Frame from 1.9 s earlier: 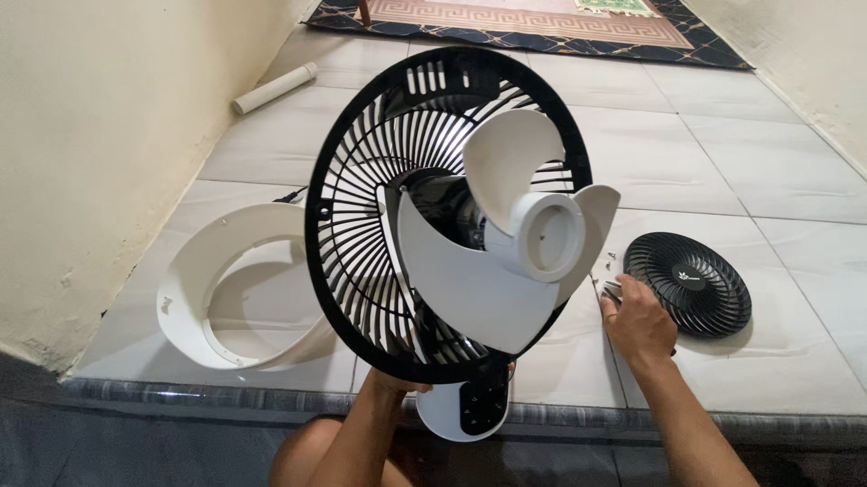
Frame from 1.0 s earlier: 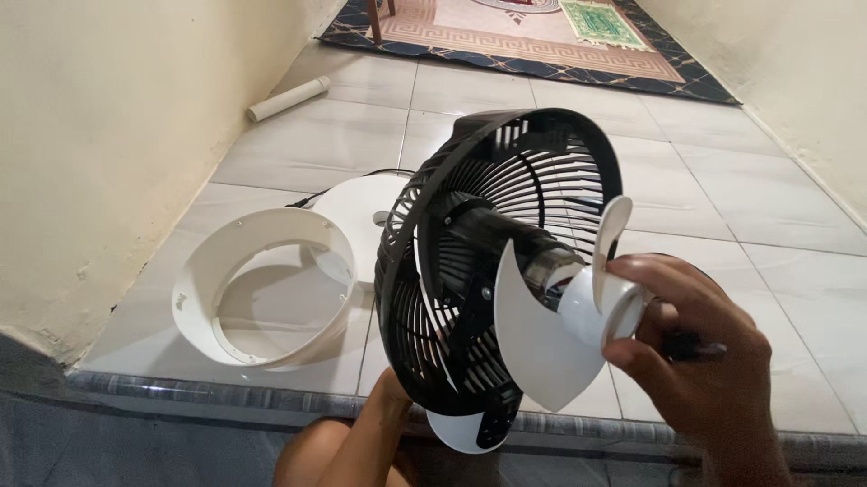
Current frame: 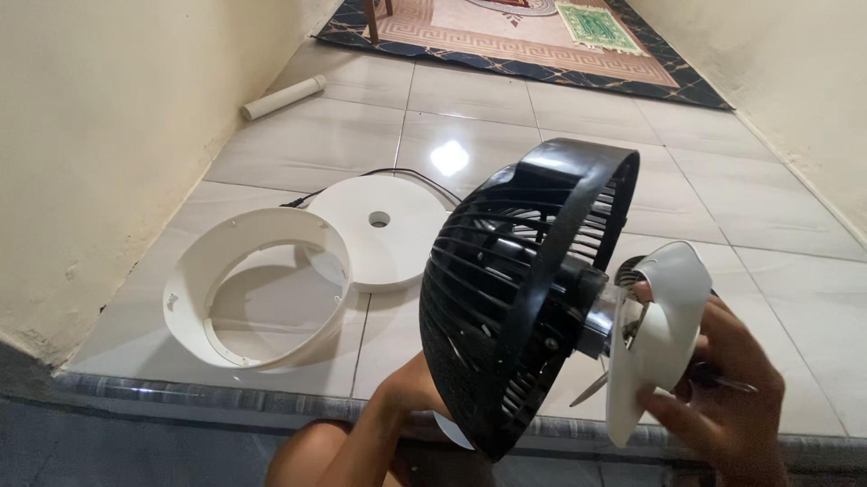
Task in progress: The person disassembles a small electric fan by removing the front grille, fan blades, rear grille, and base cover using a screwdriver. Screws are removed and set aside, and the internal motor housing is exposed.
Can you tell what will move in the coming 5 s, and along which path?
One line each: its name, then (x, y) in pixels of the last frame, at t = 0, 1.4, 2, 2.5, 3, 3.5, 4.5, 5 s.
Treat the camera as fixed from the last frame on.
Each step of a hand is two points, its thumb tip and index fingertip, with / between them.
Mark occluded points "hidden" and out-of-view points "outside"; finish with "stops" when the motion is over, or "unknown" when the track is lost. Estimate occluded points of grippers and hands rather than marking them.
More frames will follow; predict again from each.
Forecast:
black and white electric fan body: (535, 304) (494, 259) (486, 266) (489, 255) (472, 257) (504, 263) (574, 248) (548, 263)
black-handled screwdriver: (711, 377) (551, 415) (548, 439) (553, 432) (559, 424) (575, 411) (557, 412) (547, 413)
black conical base cover: hidden hidden hidden hidden hidden hidden (546, 414) (570, 367)
left hand: (472, 427)/(505, 352) (466, 368)/(498, 330) (453, 387)/(482, 364) (443, 361)/(500, 357) (433, 364)/(502, 351) (482, 391)/(504, 341) (526, 321)/(508, 282) (508, 288)/(500, 271)
right hand: (644, 379)/(682, 294) (496, 395)/(539, 359) (490, 416)/(534, 379) (479, 407)/(526, 382) (525, 425)/(534, 374) (537, 395)/(559, 364) (608, 332)/(573, 306) (617, 299)/(541, 282)

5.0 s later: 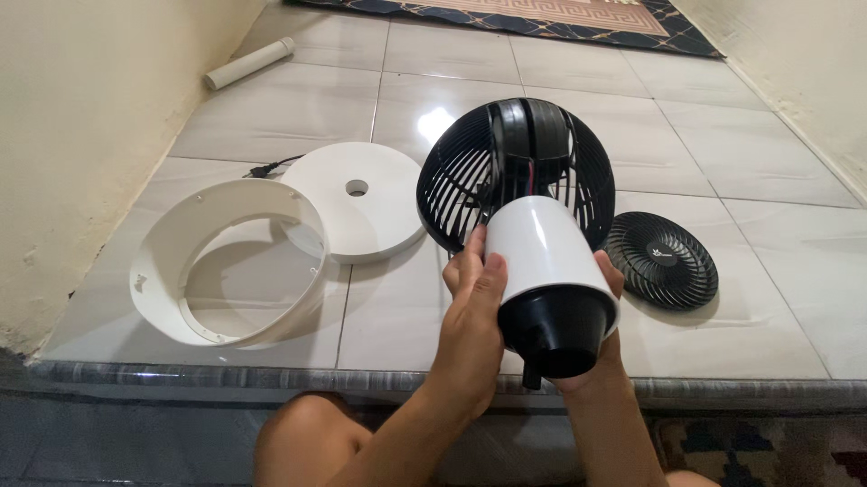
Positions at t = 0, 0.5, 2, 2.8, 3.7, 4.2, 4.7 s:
black and white electric fan body: (531, 223) (526, 221) (551, 179) (517, 238) (508, 222) (524, 203) (448, 194)
black-handled screwdriver: (532, 376) (519, 363) (534, 319) (533, 358) (558, 353) (563, 328) (569, 327)
black conical base cover: (555, 329) (536, 305) (572, 255) (491, 352) (504, 379) (506, 384) (508, 389)
left hand: (488, 251)/(482, 234) (463, 251)/(488, 217) (510, 269)/(501, 227) (464, 247)/(483, 276) (504, 296)/(496, 281) (509, 336)/(503, 280) (443, 292)/(473, 272)
right hand: (603, 256)/(525, 243) (596, 250)/(516, 243) (607, 228)/(546, 227) (541, 283)/(504, 286) (529, 307)/(532, 272) (523, 343)/(550, 267) (546, 325)/(548, 280)

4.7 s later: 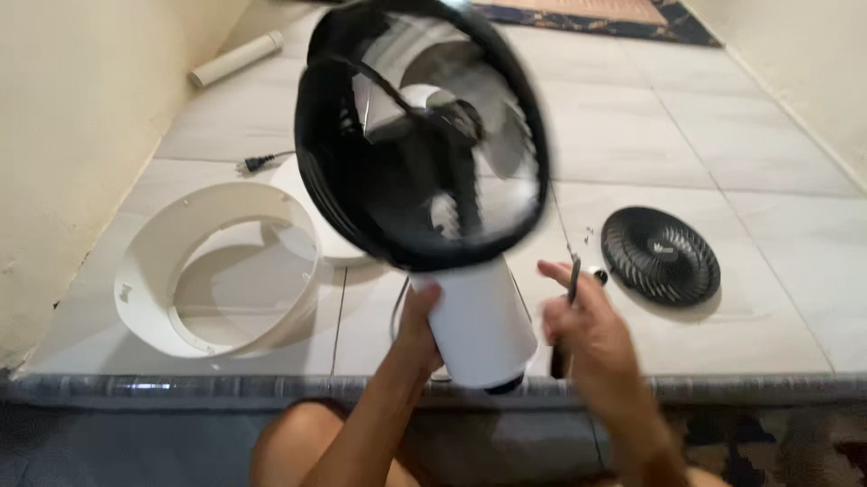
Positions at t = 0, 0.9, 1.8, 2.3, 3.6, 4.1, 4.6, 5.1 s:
black and white electric fan body: (440, 189) (417, 169) (409, 178) (409, 181) (404, 181) (396, 189) (397, 191) (409, 196)
black-handled screwdriver: (565, 322) (574, 332) (510, 288) (528, 291) (546, 283) (541, 277) (538, 305) (539, 317)
black conical base cover: (504, 386) (464, 232) (463, 236) (473, 243) (492, 245) (487, 243) (486, 256) (486, 265)
left hand: (437, 290)/(468, 267) (376, 186)/(454, 173) (377, 199)/(446, 186) (381, 202)/(451, 185) (383, 203)/(446, 187) (377, 209)/(442, 186) (378, 215)/(444, 194) (388, 220)/(450, 202)
right hand: (541, 321)/(543, 275) (574, 356)/(583, 307) (505, 306)/(522, 275) (524, 310)/(537, 287) (555, 324)/(601, 336) (554, 311)/(606, 318) (535, 324)/(556, 326) (534, 338)/(565, 349)

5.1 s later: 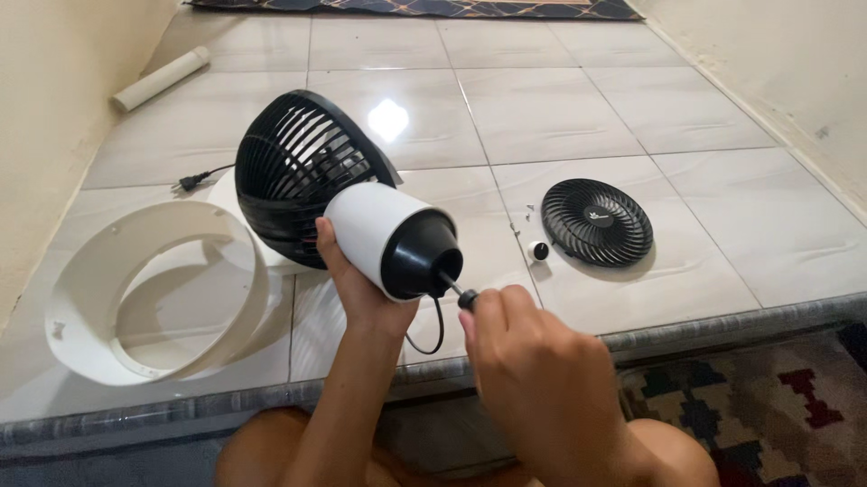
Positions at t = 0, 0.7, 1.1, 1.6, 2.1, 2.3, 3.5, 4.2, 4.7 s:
black and white electric fan body: (336, 196) (340, 198) (333, 198) (317, 196) (315, 196) (315, 195) (340, 236) (320, 207) (317, 204)
black-handled screwdriver: (467, 299) (478, 324) (469, 316) (444, 296) (444, 292) (447, 298) (416, 322) (418, 327) (406, 344)
black conical base cover: (423, 256) (429, 277) (422, 273) (400, 259) (397, 257) (398, 257) (400, 267) (397, 269) (393, 275)
left hand: (316, 223)/(380, 198) (331, 243)/(388, 214) (320, 239)/(381, 209) (303, 236)/(369, 204) (302, 237)/(365, 206) (302, 238)/(366, 206) (306, 237)/(356, 213) (302, 242)/(364, 206) (297, 242)/(369, 207)
right hand: (465, 321)/(496, 327) (472, 338)/(495, 337) (457, 331)/(483, 317) (441, 325)/(480, 332) (442, 322)/(474, 324) (449, 319)/(466, 299) (407, 320)/(411, 300) (406, 312)/(409, 296) (414, 322)/(405, 304)

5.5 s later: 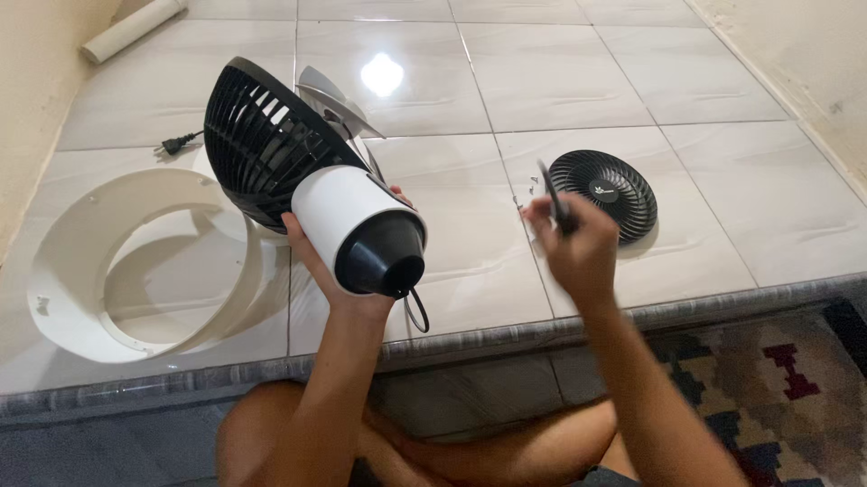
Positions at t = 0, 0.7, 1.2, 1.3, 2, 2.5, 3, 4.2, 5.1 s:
black and white electric fan body: (306, 170) (308, 161) (321, 165) (323, 166) (315, 168) (289, 162) (291, 164) (304, 170) (324, 208)
black-handled screwdriver: (559, 207) (533, 187) (433, 264) (429, 266) (419, 284) (454, 282) (508, 274) (510, 256) (485, 266)
black conical base cover: (382, 254) (387, 250) (401, 250) (402, 251) (404, 263) (421, 265) (460, 273) (473, 298) (456, 308)
left hand: (284, 217)/(364, 178) (288, 213)/(367, 173) (303, 210)/(382, 176) (304, 210)/(384, 176) (305, 212)/(388, 179) (279, 210)/(349, 170) (275, 209)/(347, 169) (282, 211)/(352, 170) (281, 228)/(350, 191)
right hand: (536, 203)/(535, 206) (524, 191)/(533, 186) (424, 259)/(434, 203) (428, 257)/(428, 205) (437, 266)/(438, 222) (452, 273)/(459, 235) (472, 272)/(472, 250) (455, 302)/(455, 301) (457, 306)/(450, 307)

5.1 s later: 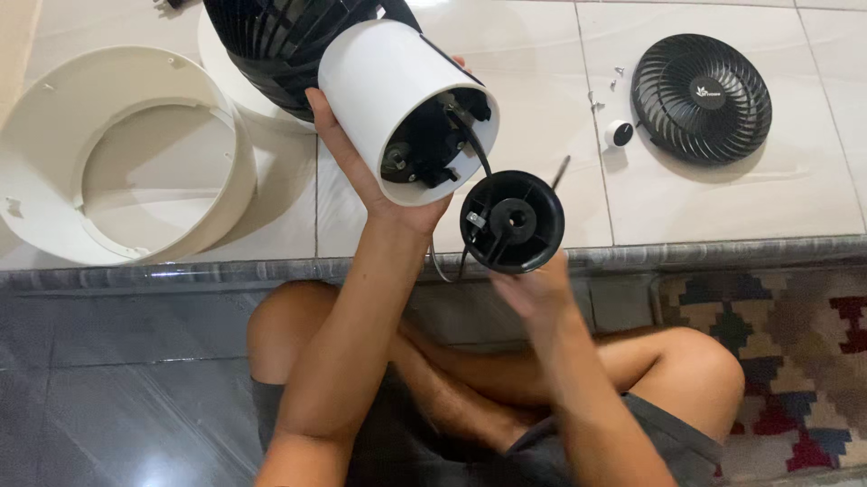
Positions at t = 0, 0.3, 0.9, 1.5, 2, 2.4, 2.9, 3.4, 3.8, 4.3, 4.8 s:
black and white electric fan body: (366, 74) (357, 90) (377, 110) (367, 98) (397, 100) (453, 94) (490, 75) (491, 89) stops
black-handled screwdriver: (559, 176) (610, 207) (506, 209) (553, 196) (544, 212) (571, 228) (570, 225) (596, 201) (601, 188) (599, 190) (583, 197)
black conical base cover: (512, 222) (468, 224) (448, 231) (452, 235) (469, 248) (508, 251) (512, 233) (541, 225) stops
small black plastic clip: hidden hidden hidden hidden hidden hidden hidden (494, 236) (490, 235) (485, 234) (452, 208)
left hand: (309, 99)/(402, 52) (297, 100)/(399, 49) (308, 107)/(397, 65) (311, 114)/(401, 67) (337, 104)/(447, 88) (413, 84)/(478, 92) (465, 74)/(481, 97) (452, 90)/(449, 126) (501, 254)/(486, 238) (491, 242)/(491, 225) (465, 219)/(470, 192)
right hand: (516, 221)/(507, 221) (598, 227)/(580, 197) (529, 230)/(512, 204) (520, 224)/(538, 200) (520, 227)/(536, 210) (545, 235)/(563, 221) (545, 232)/(560, 219) (575, 215)/(584, 196) (582, 207)/(591, 186) (580, 209)/(588, 190) (566, 214)/(573, 196)

